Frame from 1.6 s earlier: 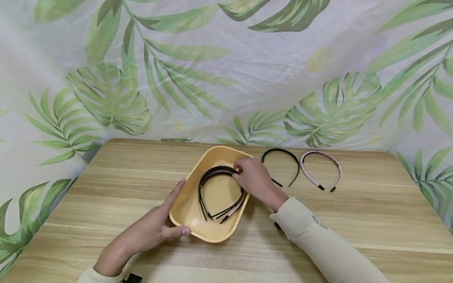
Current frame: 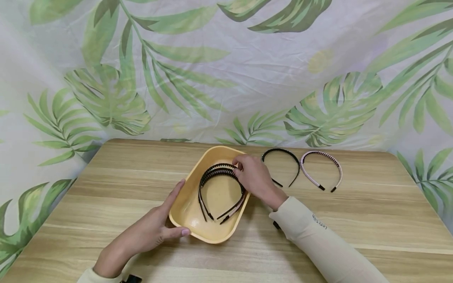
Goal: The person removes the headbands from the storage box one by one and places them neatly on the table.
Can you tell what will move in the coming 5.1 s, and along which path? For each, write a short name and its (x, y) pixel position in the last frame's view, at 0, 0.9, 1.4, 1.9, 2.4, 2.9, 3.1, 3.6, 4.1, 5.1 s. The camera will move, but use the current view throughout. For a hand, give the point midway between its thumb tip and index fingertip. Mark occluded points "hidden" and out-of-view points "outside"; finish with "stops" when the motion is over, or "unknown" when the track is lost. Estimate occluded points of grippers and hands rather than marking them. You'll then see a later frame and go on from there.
black toothed headband: (222, 187) (223, 185) (224, 183) (227, 180) (238, 178) (253, 177) (261, 176) (282, 175) (303, 177) (346, 174)
right hand: (225, 168) (223, 165) (224, 163) (228, 158) (237, 156) (253, 154) (260, 153) (279, 153) (298, 154) (340, 155)

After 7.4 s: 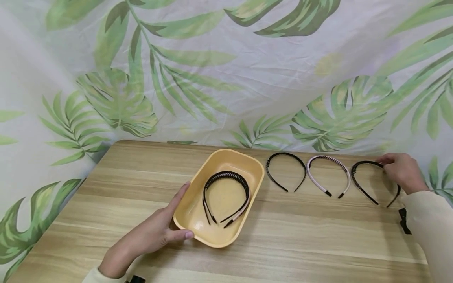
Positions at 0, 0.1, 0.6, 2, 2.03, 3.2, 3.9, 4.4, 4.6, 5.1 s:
right hand: (373, 163) (372, 163) (372, 163) (364, 164) (364, 164) (322, 167) (288, 168) (271, 167) (266, 168) (248, 172)

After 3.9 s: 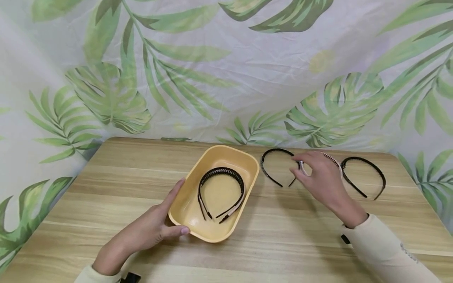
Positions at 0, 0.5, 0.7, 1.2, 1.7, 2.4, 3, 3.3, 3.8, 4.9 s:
right hand: (282, 164) (266, 164) (261, 164) (244, 169) (231, 172) (225, 169) stops

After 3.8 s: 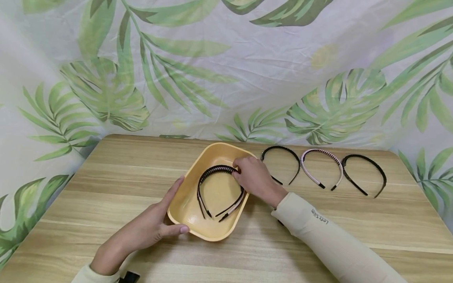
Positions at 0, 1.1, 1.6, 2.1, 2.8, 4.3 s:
black toothed headband: (221, 189) (220, 189) (221, 189) (224, 188) (224, 185) (239, 183)
right hand: (224, 171) (224, 169) (223, 167) (224, 165) (226, 162) (240, 158)

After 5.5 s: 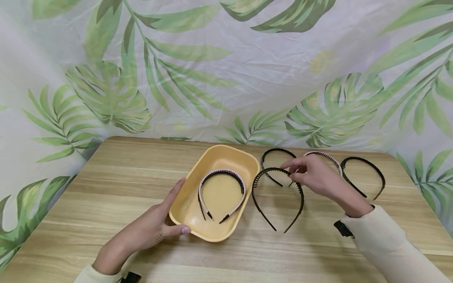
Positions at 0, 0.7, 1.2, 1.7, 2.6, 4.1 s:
black toothed headband: (278, 196) (285, 206) (283, 210) (285, 214) stops
right hand: (276, 172) (283, 183) (282, 189) (282, 192) (284, 192) (272, 182)

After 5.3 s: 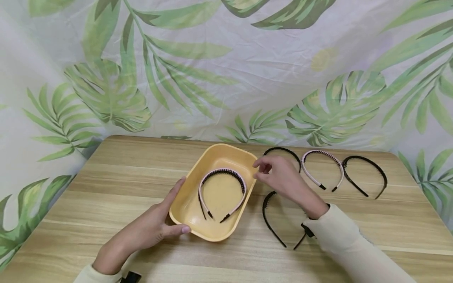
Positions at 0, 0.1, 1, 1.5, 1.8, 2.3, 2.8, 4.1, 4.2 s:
right hand: (245, 171) (242, 171) (227, 167) (222, 165) stops

